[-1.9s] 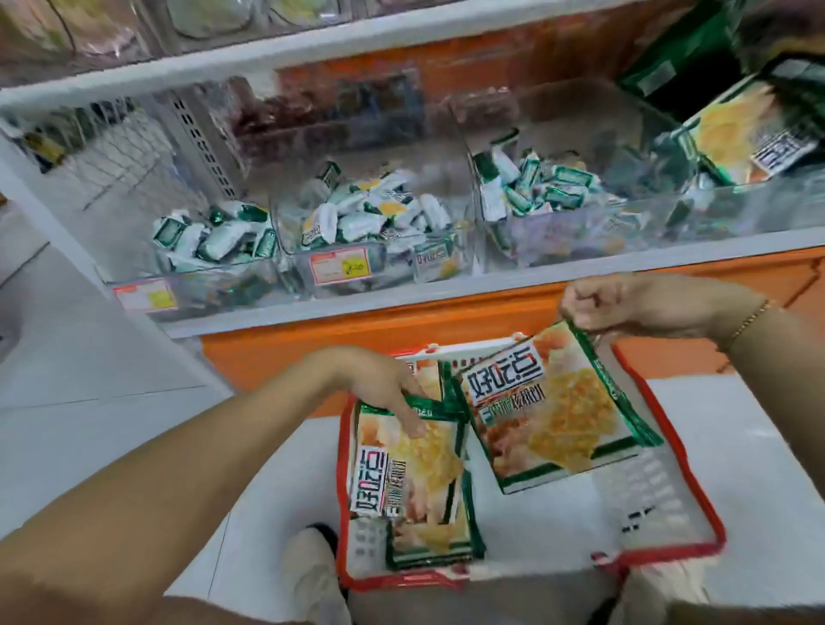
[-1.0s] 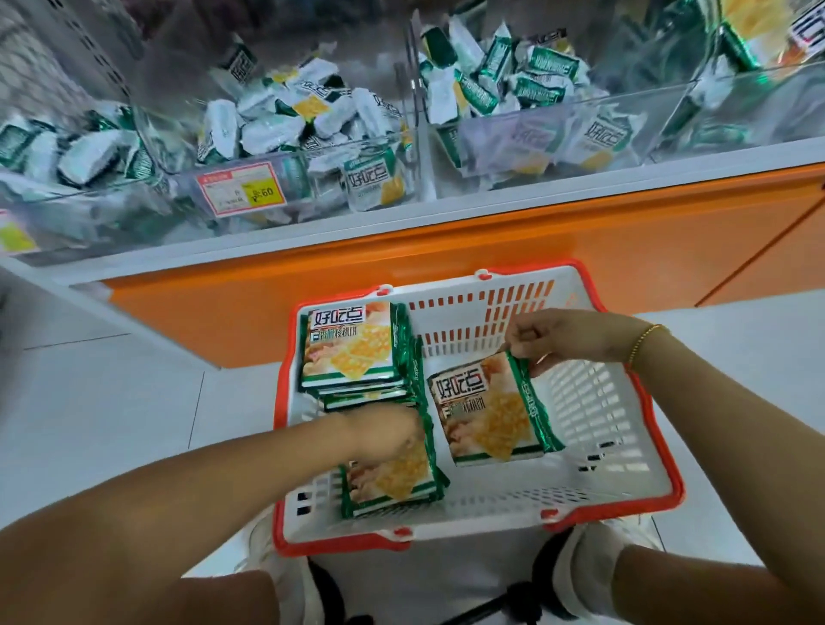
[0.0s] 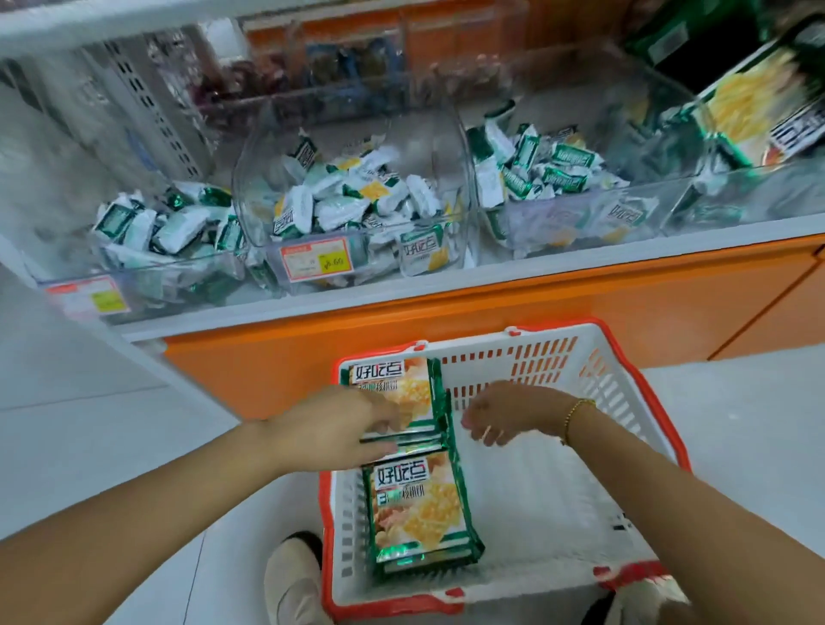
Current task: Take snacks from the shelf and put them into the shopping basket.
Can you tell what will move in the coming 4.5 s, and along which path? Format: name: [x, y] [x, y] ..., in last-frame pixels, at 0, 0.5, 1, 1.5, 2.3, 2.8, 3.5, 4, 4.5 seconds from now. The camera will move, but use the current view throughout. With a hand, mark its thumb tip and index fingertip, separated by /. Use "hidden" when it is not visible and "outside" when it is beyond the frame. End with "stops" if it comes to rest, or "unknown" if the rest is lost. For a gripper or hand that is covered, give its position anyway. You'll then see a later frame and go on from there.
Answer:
large green cracker pack: [763, 110] [763, 110] [765, 114] [774, 93] [657, 216] [443, 473] [422, 498] hidden hidden
large green cracker pack: [807, 41] outside outside outside [753, 118] [530, 374] [484, 450] [410, 487] [411, 476]
left hand: [400, 442]/[402, 423] [658, 125]/[659, 104] [772, 70]/[716, 67] [816, 48]/[736, 55] [683, 208]/[663, 195] [467, 481]/[459, 487] [417, 512]/[415, 504] [389, 498]/[370, 516] [580, 169]/[544, 224]
right hand: [462, 422]/[463, 425] [809, 76]/outside outside outside outside/[817, 117] [574, 344]/[554, 351] [510, 434]/[504, 415] [435, 469]/[446, 472] [682, 142]/[709, 168]

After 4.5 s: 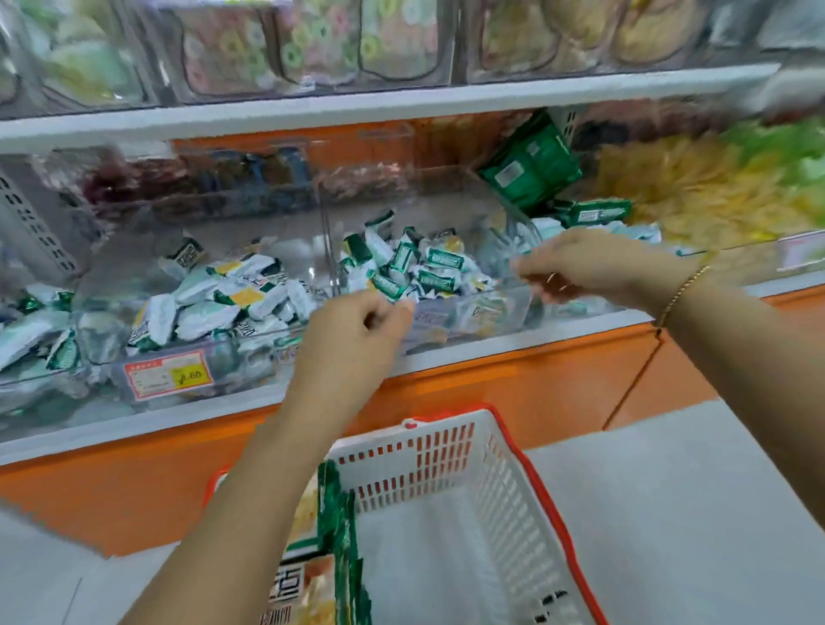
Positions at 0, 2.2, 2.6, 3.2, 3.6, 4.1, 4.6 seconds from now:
large green cracker pack: [531, 164] [251, 498] [238, 475] [306, 489] [302, 485] [291, 492] [278, 498]
large green cracker pack: [590, 211] [541, 333] [447, 502] [454, 510] [342, 616] outside [269, 616]
left hand: [409, 294]/[389, 340] [244, 553]/[211, 482] [231, 537]/[253, 472] [368, 529]/[357, 463] [255, 512]/[253, 468] [233, 513]/[225, 495] [218, 519]/[217, 502]
right hand: [506, 264]/[527, 286] [544, 282]/[556, 298] [429, 432]/[456, 452] [435, 455]/[431, 462] [316, 557]/[313, 560] [242, 591]/[259, 584] [301, 499]/[327, 471]

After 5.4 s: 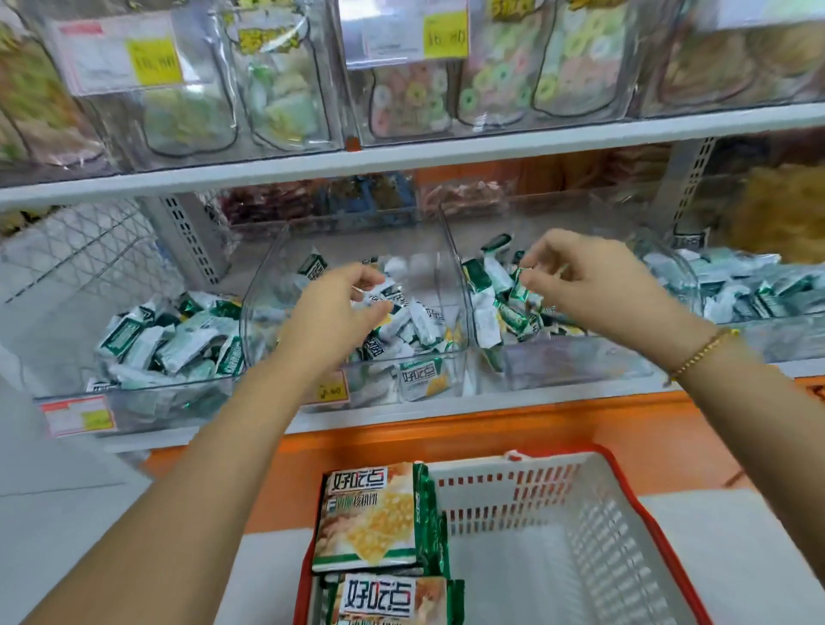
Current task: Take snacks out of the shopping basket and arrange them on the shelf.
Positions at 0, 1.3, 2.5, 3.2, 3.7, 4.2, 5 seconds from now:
handful of small green-white snack packets: hidden [395, 315] [535, 574] outside outside hidden hidden
handful of small green-white snack packets: hidden [556, 287] [604, 521] outside outside stops
handful of small green-white snack packets: hidden hidden hidden hidden hidden [376, 292] [409, 313]
handful of small green-white snack packets: hidden hidden hidden hidden hidden [548, 281] [495, 258]
left hand: [390, 300]/[384, 280] [401, 340]/[427, 311] [542, 560]/[518, 539] outside/[535, 619] [488, 351]/[496, 369] [395, 313]/[369, 265] [441, 336]/[406, 311]
right hand: [518, 273]/[527, 272] [559, 293]/[509, 275] [577, 496]/[573, 482] [585, 619]/[579, 596] [563, 297]/[583, 295] [546, 313]/[550, 275] [498, 288]/[487, 226]

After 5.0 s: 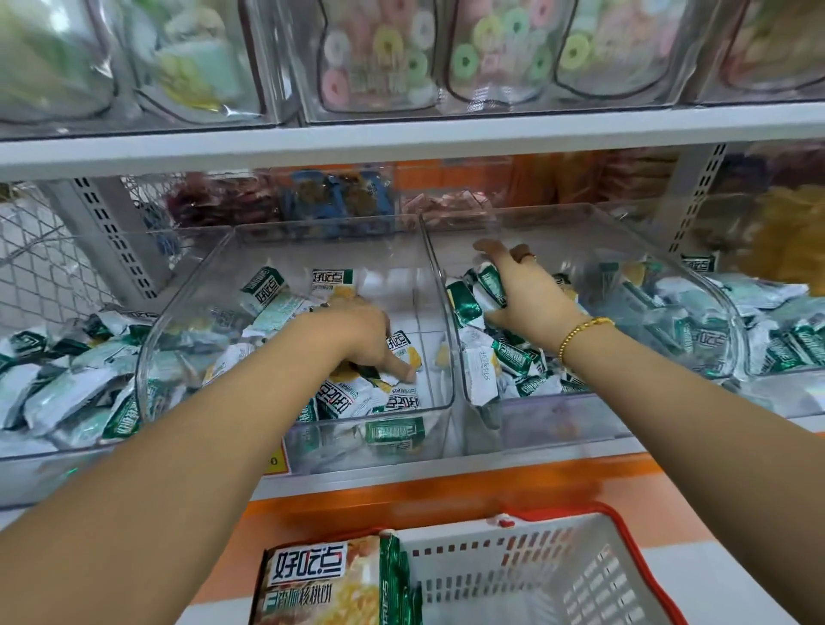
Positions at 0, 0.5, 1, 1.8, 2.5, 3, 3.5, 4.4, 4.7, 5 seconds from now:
handful of small green-white snack packets: [380, 348] [383, 310] [478, 423] outside hidden hidden hidden hidden hidden hidden
handful of small green-white snack packets: [490, 286] [503, 273] [699, 316] outside outside hidden hidden hidden hidden hidden
handful of small green-white snack packets: hidden hidden hidden hidden hidden [346, 378] [340, 387] [361, 379] [425, 320] outside
handful of small green-white snack packets: hidden hidden hidden hidden hidden [492, 375] [516, 369] [753, 365] outside outside
left hand: [419, 379]/[376, 344] [396, 337]/[374, 295] [541, 476]/[469, 395] outside [441, 394]/[436, 399] [363, 410]/[360, 349] [326, 401]/[357, 360] [354, 402]/[362, 359] [409, 325]/[399, 253] outside/[586, 599]
right hand: [489, 319]/[476, 244] [488, 307]/[501, 247] [603, 305]/[634, 269] outside [579, 380]/[607, 388] [478, 403]/[446, 339] [489, 397]/[482, 357] [652, 353]/[599, 314] [721, 520]/[665, 460] outside/[572, 599]

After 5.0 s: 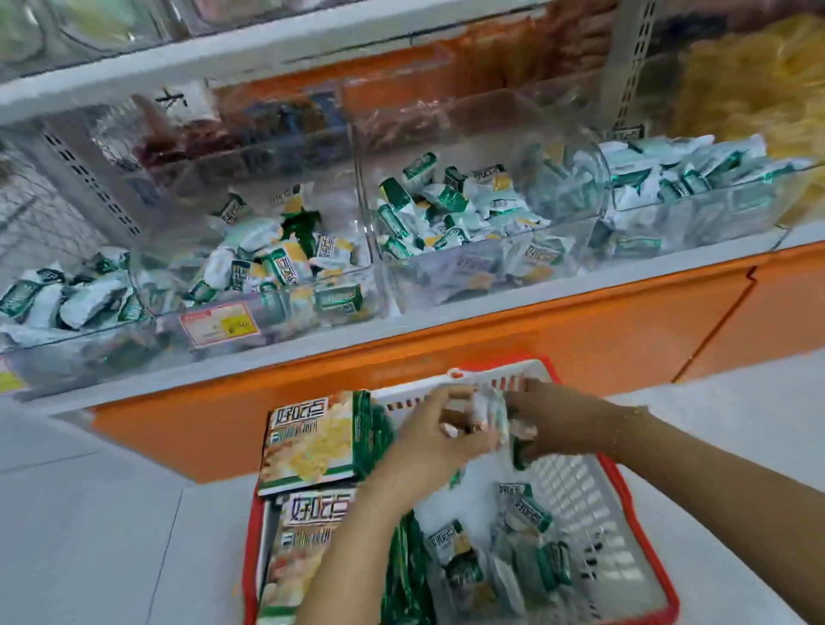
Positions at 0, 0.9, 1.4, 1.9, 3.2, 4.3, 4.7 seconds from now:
handful of small green-white snack packets: [480, 415] [490, 519] hidden hidden hidden hidden hidden
handful of small green-white snack packets: [518, 436] [521, 483] hidden hidden hidden hidden hidden
handful of small green-white snack packets: hidden hidden [256, 233] [291, 256] [474, 540] hidden hidden
handful of small green-white snack packets: hidden hidden [448, 201] [396, 195] [507, 478] hidden hidden
handful of small green-white snack packets: hidden hidden hidden hidden hidden [325, 252] [343, 252]
left hand: [503, 429]/[484, 392] [480, 414]/[483, 441] [279, 246]/[255, 211] [308, 286]/[298, 229] [472, 527]/[458, 490] [305, 244]/[292, 251] [361, 244]/[347, 231]
right hand: [513, 460]/[498, 414] [473, 362]/[514, 374] [437, 234]/[439, 184] [388, 238]/[380, 175] [510, 493]/[514, 441] [421, 219]/[440, 222] [444, 243]/[453, 238]

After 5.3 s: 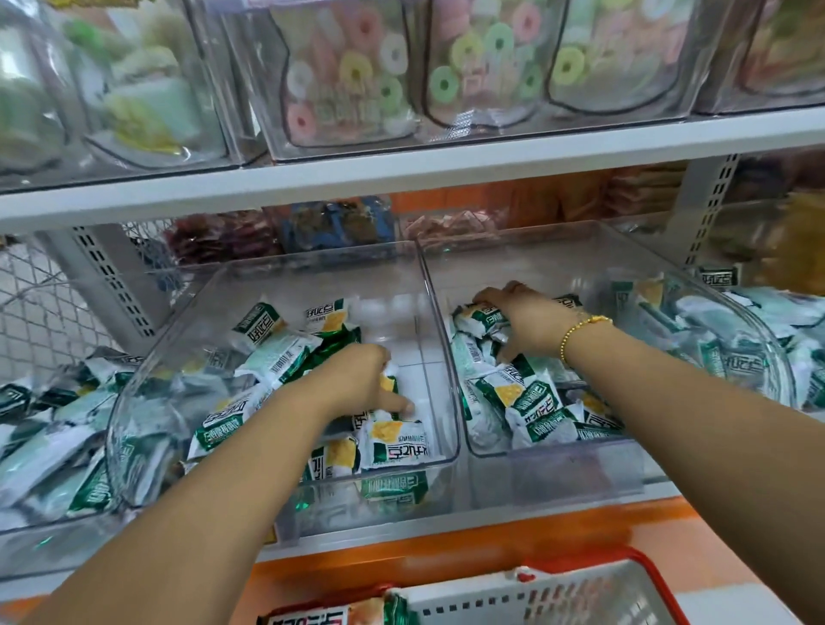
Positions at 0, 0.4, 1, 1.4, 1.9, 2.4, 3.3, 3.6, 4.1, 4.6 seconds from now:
handful of small green-white snack packets: [385, 390] [375, 420] [376, 421] [358, 387] outside outside hidden hidden hidden hidden
handful of small green-white snack packets: [482, 320] [491, 317] [537, 289] [721, 441] outside outside hidden hidden hidden hidden
handful of small green-white snack packets: hidden hidden hidden hidden hidden hidden [336, 466] [335, 462] [386, 424] [400, 468]
left hand: [417, 407]/[382, 384] [408, 417]/[362, 415] [399, 469]/[372, 412] [412, 465]/[346, 369] outside outside [332, 486]/[341, 432] [338, 494]/[336, 444] [407, 444]/[375, 432] [403, 482]/[388, 468]
right hand: [504, 363]/[474, 298] [506, 329]/[486, 289] [534, 305]/[529, 264] [659, 437]/[666, 371] outside outside [539, 411]/[592, 414] [553, 428]/[574, 412] [574, 436]/[538, 406] [569, 445]/[571, 409]

